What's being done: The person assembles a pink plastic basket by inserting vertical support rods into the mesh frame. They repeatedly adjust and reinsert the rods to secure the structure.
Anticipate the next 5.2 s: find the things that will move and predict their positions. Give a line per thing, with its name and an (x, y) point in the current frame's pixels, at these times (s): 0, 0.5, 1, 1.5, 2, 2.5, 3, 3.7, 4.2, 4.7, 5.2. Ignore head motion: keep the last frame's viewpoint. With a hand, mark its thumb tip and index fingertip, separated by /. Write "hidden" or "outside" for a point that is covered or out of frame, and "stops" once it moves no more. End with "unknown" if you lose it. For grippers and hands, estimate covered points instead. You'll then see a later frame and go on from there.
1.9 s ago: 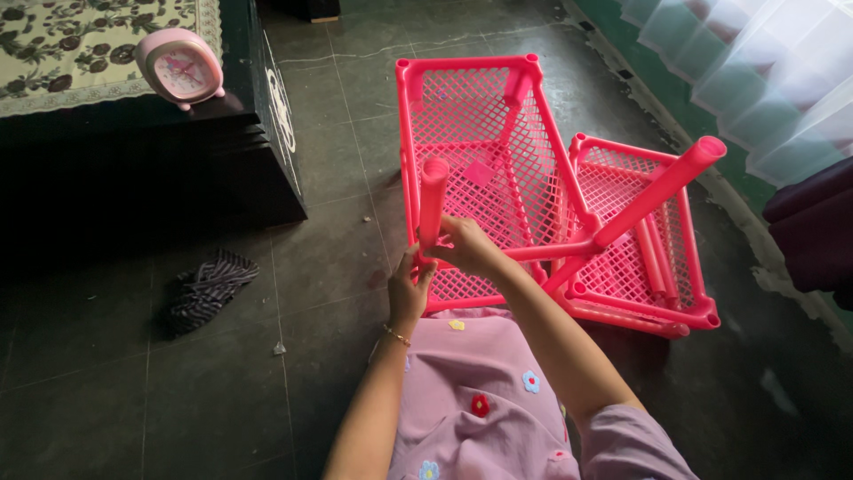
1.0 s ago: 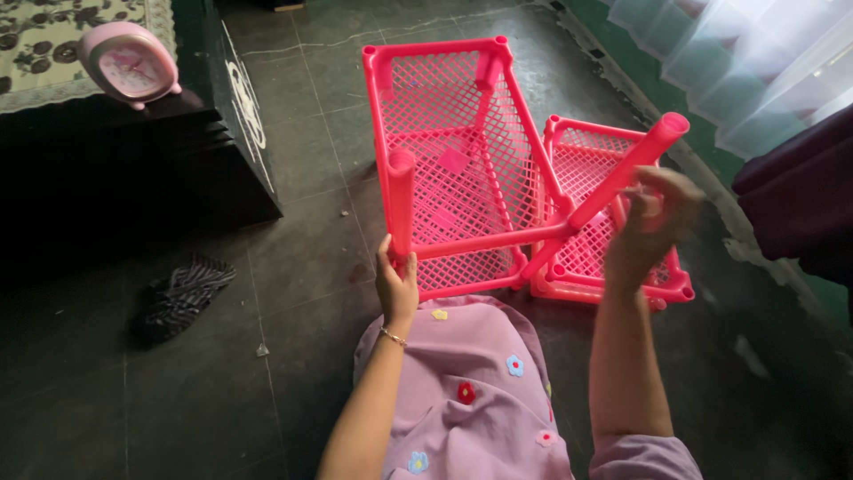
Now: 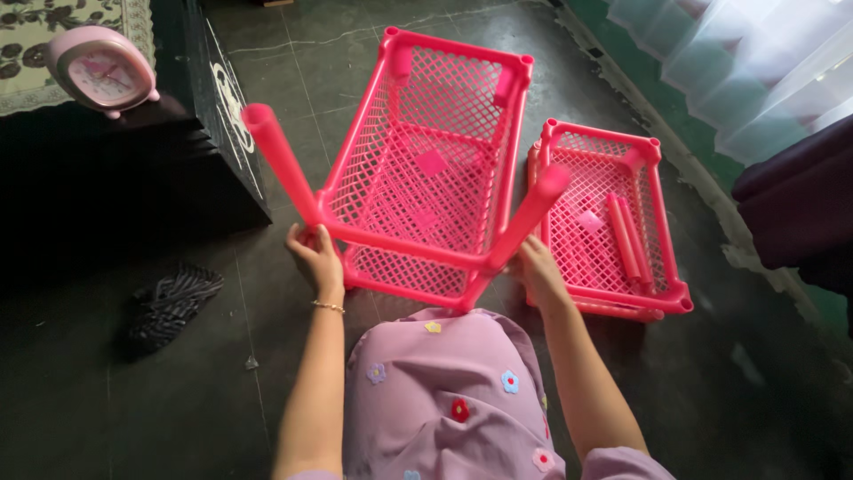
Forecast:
pink mesh basket rack with upright rods: (426, 171) (415, 178) (423, 179) (434, 175) (436, 185) (440, 192) (425, 184) (419, 181) (409, 180) (406, 184) (433, 179)
left hand: (324, 227)/(298, 223) (425, 264)/(354, 256) (375, 253)/(323, 229) (333, 203)/(323, 185) (312, 242)/(299, 228) (361, 263)/(306, 250) (437, 241)/(374, 235) (426, 228)/(364, 221) (365, 222)/(318, 191) (397, 258)/(354, 230) (368, 234)/(363, 206)
right hand: (517, 237)/(506, 236) (500, 215)/(485, 214) (474, 233)/(468, 237) (514, 198)/(497, 205) (548, 198)/(545, 199) (538, 243)/(532, 242) (474, 258)/(462, 256) (538, 223)/(548, 218) (495, 243)/(478, 242) (539, 205)/(572, 189) (531, 254)/(540, 247)

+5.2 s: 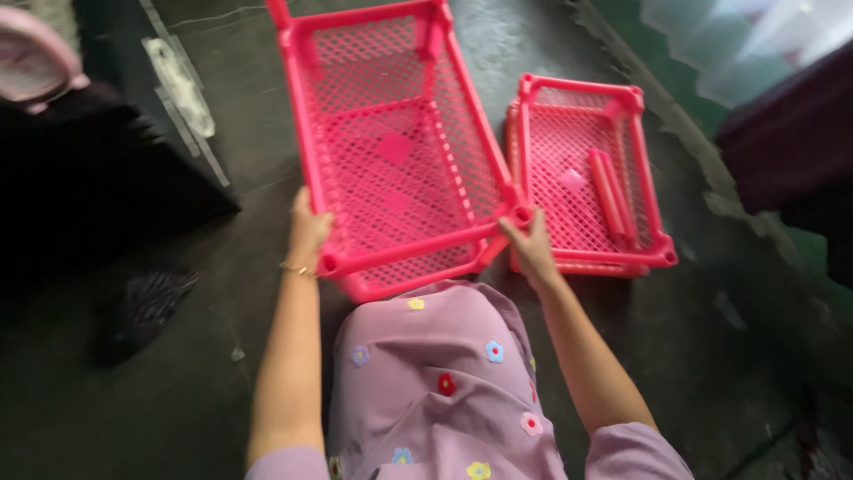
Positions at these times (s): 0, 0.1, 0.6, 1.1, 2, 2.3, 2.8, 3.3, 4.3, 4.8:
pink mesh basket rack with upright rods: (395, 149) (394, 153) (397, 142) (397, 126) (393, 139) (387, 146) (382, 160) (379, 161) (377, 147) (378, 160)
pink plastic support rod: (605, 193) (605, 193) (605, 193) (602, 183) (626, 185) (606, 164) (535, 191) (531, 211) (526, 195) (519, 192)
left hand: (333, 214)/(324, 184) (320, 215)/(302, 187) (392, 239)/(388, 213) (481, 252)/(477, 228) (483, 255)/(477, 229) (499, 248)/(491, 217) (504, 247)/(491, 225) (502, 244)/(496, 223) (501, 241)/(491, 223) (500, 245)/(489, 227)
right hand: (503, 221)/(513, 213) (510, 230)/(509, 226) (602, 213)/(605, 209) (598, 223)/(622, 215) (684, 157)/(680, 152) (685, 125)/(674, 96) (561, 164)/(570, 127) (521, 249)/(510, 213) (500, 237)/(498, 216) (505, 235)/(496, 207)

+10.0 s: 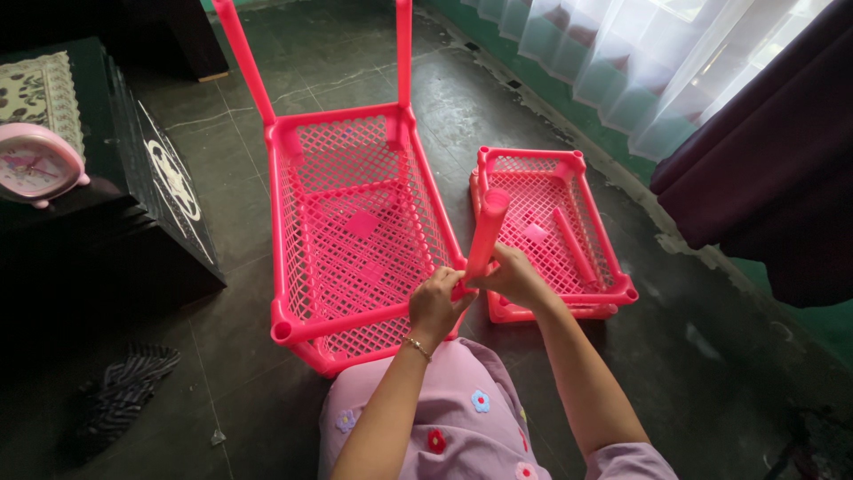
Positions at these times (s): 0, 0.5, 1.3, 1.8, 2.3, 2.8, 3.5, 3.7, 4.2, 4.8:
pink mesh basket rack with upright rods: (360, 228) (360, 228) (361, 229) (358, 229) (359, 228) (360, 228) (359, 226) (363, 225) (367, 215) (368, 205)
pink plastic support rod: (485, 239) (485, 236) (486, 242) (483, 243) (484, 245) (484, 241) (481, 240) (478, 247) (462, 255) (450, 270)
left hand: (477, 295)/(465, 274) (476, 295)/(465, 275) (477, 294)/(464, 276) (476, 297)/(464, 276) (477, 296)/(461, 276) (476, 294)/(462, 276) (471, 295)/(459, 275) (474, 296)/(459, 276) (471, 300)/(454, 282) (469, 299)/(449, 292)
right hand: (473, 285)/(476, 259) (474, 283)/(473, 259) (476, 286)/(469, 256) (477, 281)/(469, 260) (476, 287)/(468, 263) (464, 288)/(475, 264) (461, 289)/(471, 265) (474, 292)/(473, 266) (548, 316)/(548, 295) (557, 306)/(575, 289)

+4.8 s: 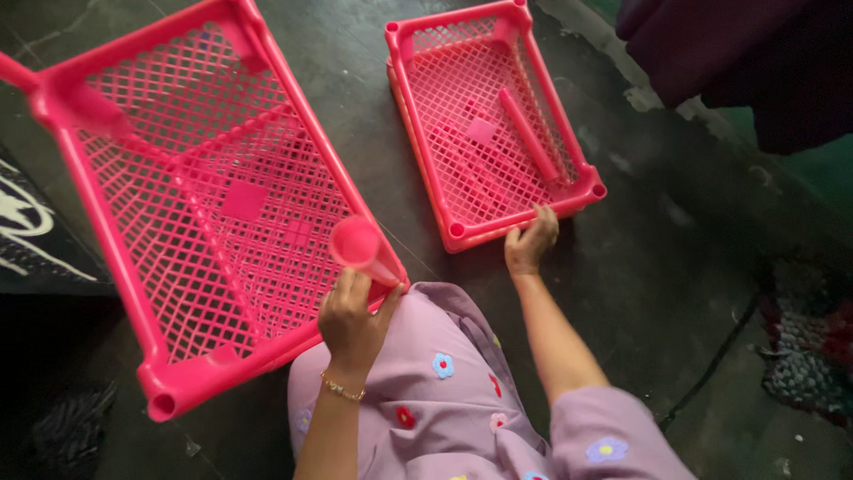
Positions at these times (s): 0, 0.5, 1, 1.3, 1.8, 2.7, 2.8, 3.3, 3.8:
pink mesh basket rack with upright rods: (224, 207) (227, 198) (222, 196) (225, 193) (221, 195) (162, 288) (168, 285) (178, 281) (185, 266)
stack of pink mesh baskets: (486, 124) (485, 126) (471, 164) (478, 165) stops
pink plastic support rod: (369, 255) (362, 274) (358, 257) (354, 257) (371, 242) (383, 237) (379, 265) (390, 237) (395, 220)
pink plastic support rod: (528, 135) (528, 135) (528, 135) (528, 135) (488, 173) (283, 351) (209, 416) outside outside
left hand: (401, 285)/(374, 283) (404, 289)/(384, 279) (397, 283)/(375, 276) (397, 282)/(370, 279) (401, 279)/(370, 275) (132, 421)/(110, 413) (136, 426)/(112, 411) (167, 406)/(132, 401) (175, 391)/(143, 389)
right hand: (516, 226)/(533, 204) (515, 220)/(508, 219) (487, 269)/(479, 269) (507, 246)/(508, 245) (494, 220)/(487, 208) unknown

